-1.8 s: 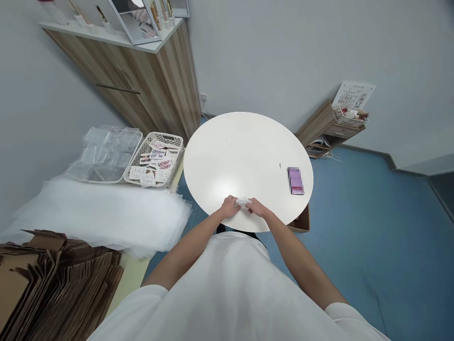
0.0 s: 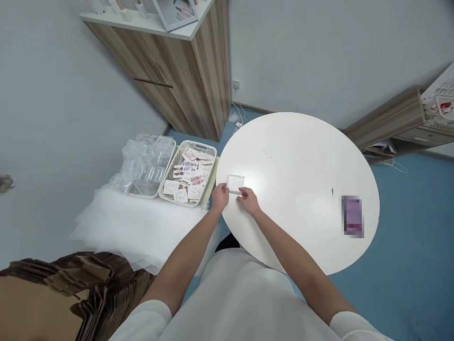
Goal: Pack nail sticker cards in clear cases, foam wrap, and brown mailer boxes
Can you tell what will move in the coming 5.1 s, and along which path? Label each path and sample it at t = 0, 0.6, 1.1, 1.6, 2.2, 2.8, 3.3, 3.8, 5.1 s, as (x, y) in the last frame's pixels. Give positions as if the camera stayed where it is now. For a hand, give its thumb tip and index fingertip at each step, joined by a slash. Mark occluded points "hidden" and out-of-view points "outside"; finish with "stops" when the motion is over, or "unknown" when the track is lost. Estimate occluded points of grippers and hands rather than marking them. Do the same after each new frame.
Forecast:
white foam-wrapped case: (235, 184) (231, 175) stops
brown cardboard mailer box: (34, 309) (34, 309) (34, 309) (34, 309) (44, 309) (23, 320) (64, 305) (153, 253) (284, 215)
left hand: (228, 189)/(227, 185) (228, 187)/(219, 178) (236, 233)/(229, 221) (167, 317)/(157, 298) outside outside outside outside (267, 243)/(247, 225)
right hand: (240, 198)/(239, 189) (236, 195)/(238, 184) (246, 226)/(243, 217) (187, 264)/(180, 252) outside outside (69, 329)/(70, 301) (192, 274)/(191, 261) (318, 243)/(327, 233)

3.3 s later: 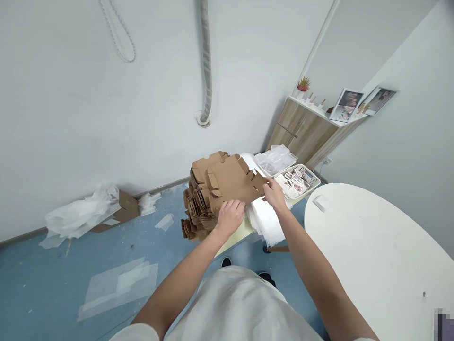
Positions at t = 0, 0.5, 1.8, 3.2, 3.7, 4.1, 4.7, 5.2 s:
brown cardboard mailer box: (236, 181) (288, 193) (360, 264) (364, 261) (355, 260) (353, 254) (347, 254) (352, 254)
left hand: (241, 210)/(246, 207) (280, 227)/(263, 200) (336, 266)/(323, 240) unknown
right hand: (264, 186)/(262, 178) (330, 211)/(321, 208) (397, 313)/(408, 318) (362, 282)/(379, 268) (352, 282)/(370, 266) (347, 278)/(363, 262) (343, 280)/(359, 259) (345, 282)/(357, 260)

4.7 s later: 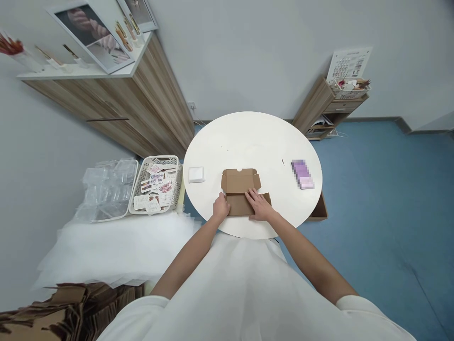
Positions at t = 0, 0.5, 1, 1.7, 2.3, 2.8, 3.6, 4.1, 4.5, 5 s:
white foam-wrapped case: (196, 174) (196, 174) (196, 174) (196, 174) (196, 174) (196, 174) (196, 174) (198, 177) (222, 183) (269, 193)
brown cardboard mailer box: (241, 193) (241, 193) (244, 193) (252, 195) (260, 192) (262, 185) stops
left hand: (227, 205)/(226, 199) (237, 220)/(229, 192) (239, 218)/(232, 192) (253, 222)/(241, 195) (263, 215)/(244, 196) (261, 207)/(251, 196) (193, 180)/(185, 178) (196, 184)/(193, 178) (216, 193)/(213, 185) (260, 201)/(258, 193)
right hand: (250, 219)/(246, 193) (252, 218)/(246, 194) (268, 204)/(277, 195) (270, 206)/(270, 202) (277, 201)/(277, 196) (279, 199)/(278, 193) (208, 175)/(210, 177) (206, 180)/(207, 176) (232, 187)/(232, 181) (274, 199)/(271, 196)

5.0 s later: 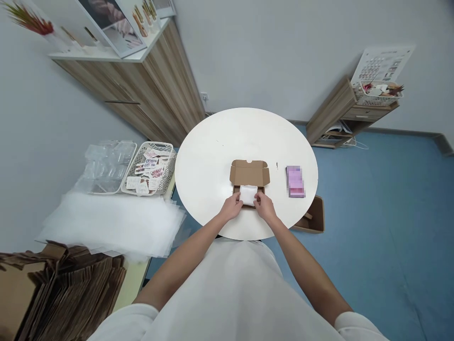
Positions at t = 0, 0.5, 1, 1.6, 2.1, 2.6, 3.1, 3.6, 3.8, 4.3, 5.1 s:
brown cardboard mailer box: (249, 184) (249, 184) (249, 185) (245, 189) (244, 197) (236, 200) (236, 200) (234, 201) (235, 200) (233, 199) (235, 203)
left hand: (241, 202)/(242, 194) (244, 201)/(243, 198) (224, 175)/(231, 179) (218, 183)/(232, 187) (224, 188)/(230, 196) (221, 197)/(220, 193) (219, 210)/(220, 199) (220, 200)/(220, 190) (221, 197)/(223, 190) (219, 198)/(222, 187) (218, 199)/(220, 195)
right hand: (256, 203)/(254, 199) (256, 204)/(254, 200) (273, 174)/(262, 176) (273, 182)/(261, 183) (271, 188)/(258, 193) (250, 202)/(253, 197) (248, 213)/(255, 203) (251, 204)/(252, 197) (253, 198)/(251, 207) (251, 198)/(251, 207) (251, 210)/(252, 199)

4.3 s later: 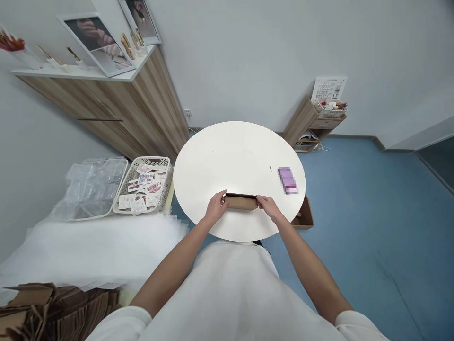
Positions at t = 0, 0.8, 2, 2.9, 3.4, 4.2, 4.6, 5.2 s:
brown cardboard mailer box: (240, 202) (241, 207) (250, 219) (304, 209) (297, 211) stops
left hand: (227, 202)/(228, 192) (226, 204)/(226, 200) (247, 208)/(242, 204) (336, 209)/(322, 203) (308, 210)/(300, 204) (202, 246)/(196, 239) (169, 242)/(163, 235) (123, 216)/(126, 208)
right hand: (258, 196)/(259, 206) (258, 209)/(256, 200) (269, 206)/(269, 201) (356, 222)/(355, 220) (329, 211)/(325, 205) (219, 228)/(215, 225) (183, 216)/(182, 214) (149, 206)/(145, 204)

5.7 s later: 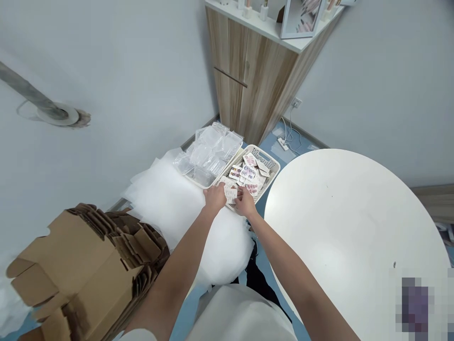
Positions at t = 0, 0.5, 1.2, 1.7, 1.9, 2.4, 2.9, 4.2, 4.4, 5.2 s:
nail sticker card: (231, 193) (242, 191) (362, 298) outside (399, 340) (386, 331) (333, 283) (282, 215) (283, 210) (285, 210)
left hand: (221, 195)/(224, 186) (234, 190)/(232, 179) (354, 301)/(343, 290) outside/(383, 331) outside/(383, 331) (383, 333)/(364, 309) (326, 291)/(323, 270) (277, 225)/(274, 209) (277, 220)/(277, 206) (276, 232)/(272, 215)
right hand: (237, 201)/(237, 188) (250, 190)/(249, 188) (375, 303)/(370, 293) outside/(412, 328) outside/(404, 330) outside/(394, 327) (349, 294)/(342, 282) (284, 231)/(291, 217) (285, 226)/(292, 214) (289, 242)/(294, 227)

